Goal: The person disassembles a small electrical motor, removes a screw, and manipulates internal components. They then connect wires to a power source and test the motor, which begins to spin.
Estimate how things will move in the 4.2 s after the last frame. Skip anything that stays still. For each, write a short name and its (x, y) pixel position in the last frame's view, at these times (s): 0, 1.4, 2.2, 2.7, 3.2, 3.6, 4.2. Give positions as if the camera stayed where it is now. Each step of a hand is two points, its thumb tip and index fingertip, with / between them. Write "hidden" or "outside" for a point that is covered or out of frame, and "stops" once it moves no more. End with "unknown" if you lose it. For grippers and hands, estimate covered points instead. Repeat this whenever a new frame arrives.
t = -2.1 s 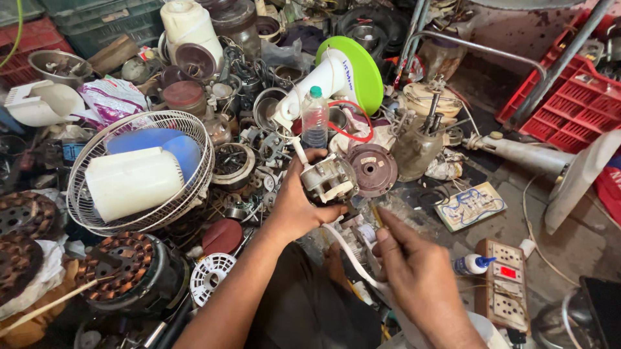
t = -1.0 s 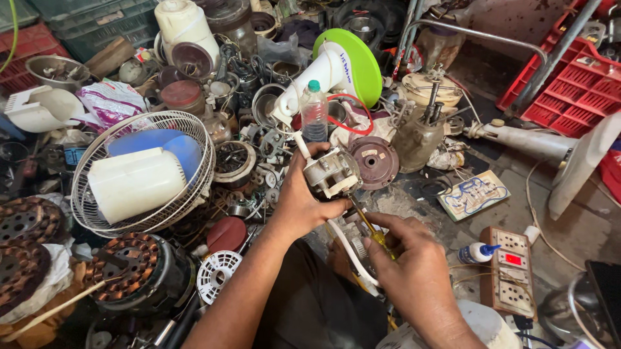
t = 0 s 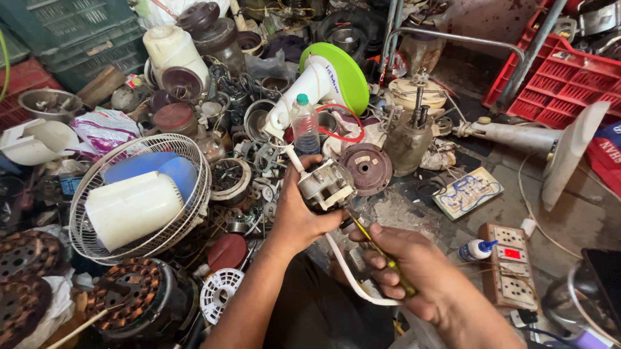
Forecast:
small fan motor on white stand: (327, 189) (329, 194) (328, 196) (332, 199) (335, 200) (343, 201) (462, 183)
yellow-handled screwdriver: (384, 256) (371, 241) (366, 237) (371, 237) (399, 271) (428, 235) (460, 196)
left hand: (344, 212)/(318, 160) (347, 214)/(319, 163) (349, 216)/(321, 166) (356, 219)/(323, 168) (354, 220)/(325, 166) (355, 221)/(333, 156) (458, 158)/(485, 118)
right hand: (370, 233)/(358, 241) (370, 242)/(372, 243) (370, 250)/(373, 238) (372, 257)/(376, 240) (385, 246)/(365, 256) (391, 287)/(404, 245) (437, 212)/(448, 198)

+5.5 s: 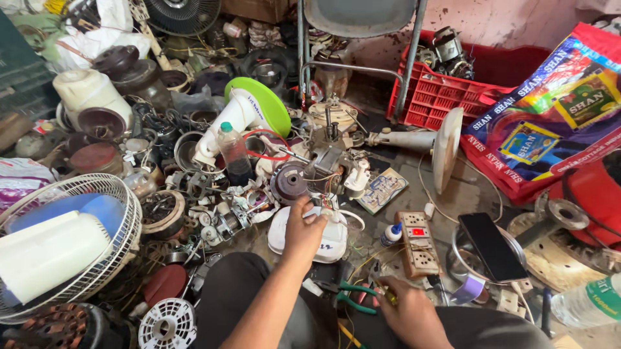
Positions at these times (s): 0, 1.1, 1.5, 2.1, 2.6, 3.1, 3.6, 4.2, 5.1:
yellow-handled screwdriver: (388, 295) (308, 286) (308, 286) hidden hidden hidden hidden hidden hidden
thin motor lead wires: (328, 192) (318, 195) (335, 197) stops
left hand: (324, 218)/(310, 199) (304, 200)/(300, 195) (331, 209)/(330, 202) (334, 207)/(334, 203) (338, 211)/(339, 205) (336, 213)/(339, 210) (333, 213)/(334, 208) stops
right hand: (384, 298)/(386, 281) (326, 309)/(328, 297) (346, 247)/(350, 238) (348, 205)/(350, 211) (350, 210)/(351, 210) (349, 208)/(352, 200) (331, 204)/(339, 204) (342, 211)/(344, 211) (337, 207)/(340, 205)

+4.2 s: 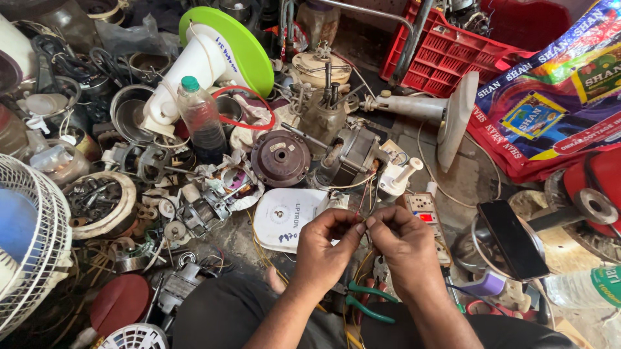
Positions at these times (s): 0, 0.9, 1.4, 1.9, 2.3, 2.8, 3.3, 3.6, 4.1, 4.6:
left hand: (363, 227)/(361, 224) (357, 225)/(360, 221) (360, 226)/(361, 221) (364, 221)/(366, 216) (369, 215)/(372, 209) (370, 216)/(376, 208) (371, 216)/(378, 207) (371, 215)/(377, 205) (370, 216)/(377, 208) (368, 218)/(372, 207)
right hand: (371, 223)/(373, 222) (367, 218)/(371, 215) (376, 201)/(377, 200) (389, 208)/(384, 215) (380, 217)/(384, 214) (389, 214)/(382, 216) (387, 212)/(389, 215) (396, 215)/(394, 209) (386, 217)/(390, 211) (377, 212)/(382, 205)

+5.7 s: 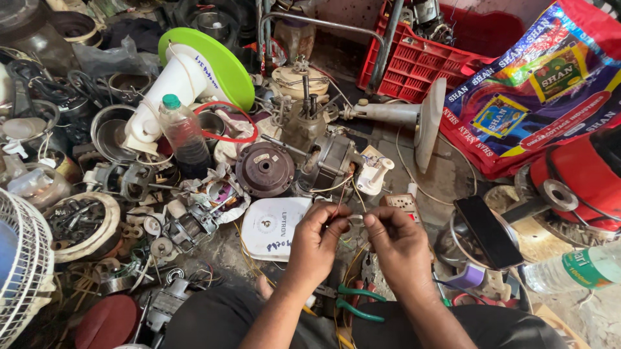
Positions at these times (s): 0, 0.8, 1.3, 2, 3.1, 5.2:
thin motor lead wires: (350, 200) (349, 199) (348, 198) (350, 197) (355, 201) (333, 202)
left hand: (346, 220)/(348, 215) (350, 219)/(350, 215) (347, 220)/(353, 213) (347, 219)/(354, 210) (350, 224)/(357, 214) (315, 214)/(312, 209)
right hand: (369, 220)/(368, 220) (359, 220)/(365, 217) (362, 219)/(366, 218) (362, 222)/(370, 214) (365, 225)/(369, 214) (413, 319)/(410, 306)

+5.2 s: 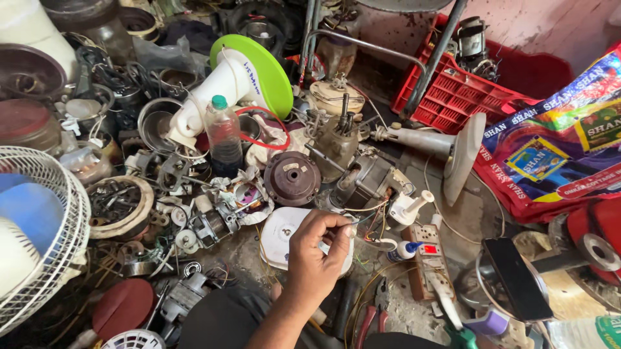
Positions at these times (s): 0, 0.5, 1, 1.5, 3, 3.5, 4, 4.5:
green-handled scissors: hidden (374, 253) (379, 245) (375, 317) (374, 326) stops
thin motor lead wires: (365, 219) (369, 219) (369, 217) (376, 227) stops
left hand: (350, 228)/(347, 223) (353, 233)/(349, 227) (354, 232)/(349, 226) (230, 212)/(230, 203) outside outside (220, 317)/(215, 295) (196, 325)/(224, 303)
right hand: outside/(423, 340) (377, 303)/(364, 278) (382, 286)/(376, 277) (401, 342)/(382, 320) outside/(374, 328) outside outside/(392, 337) outside

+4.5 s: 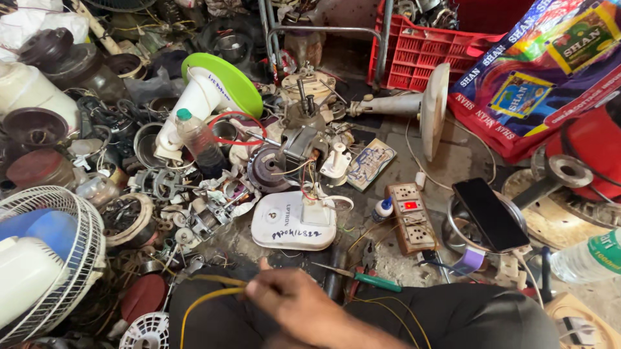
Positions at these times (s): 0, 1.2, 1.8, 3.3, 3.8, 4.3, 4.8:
long yellow test wire: (228, 292) (253, 291) (273, 283) (343, 278) (345, 272) (340, 276) (340, 289)
left hand: (170, 275)/(195, 260) (212, 241)/(213, 236) (227, 249)/(231, 244) (315, 260)/(315, 252) (297, 253)/(294, 256) (287, 253)/(286, 258) (295, 258)/(290, 252)
right hand: (251, 291)/(251, 292) (427, 237)/(439, 233) (421, 221)/(426, 218) (414, 208)/(407, 206) (407, 214)/(404, 207) (407, 216)/(404, 209) (403, 227)/(401, 218)

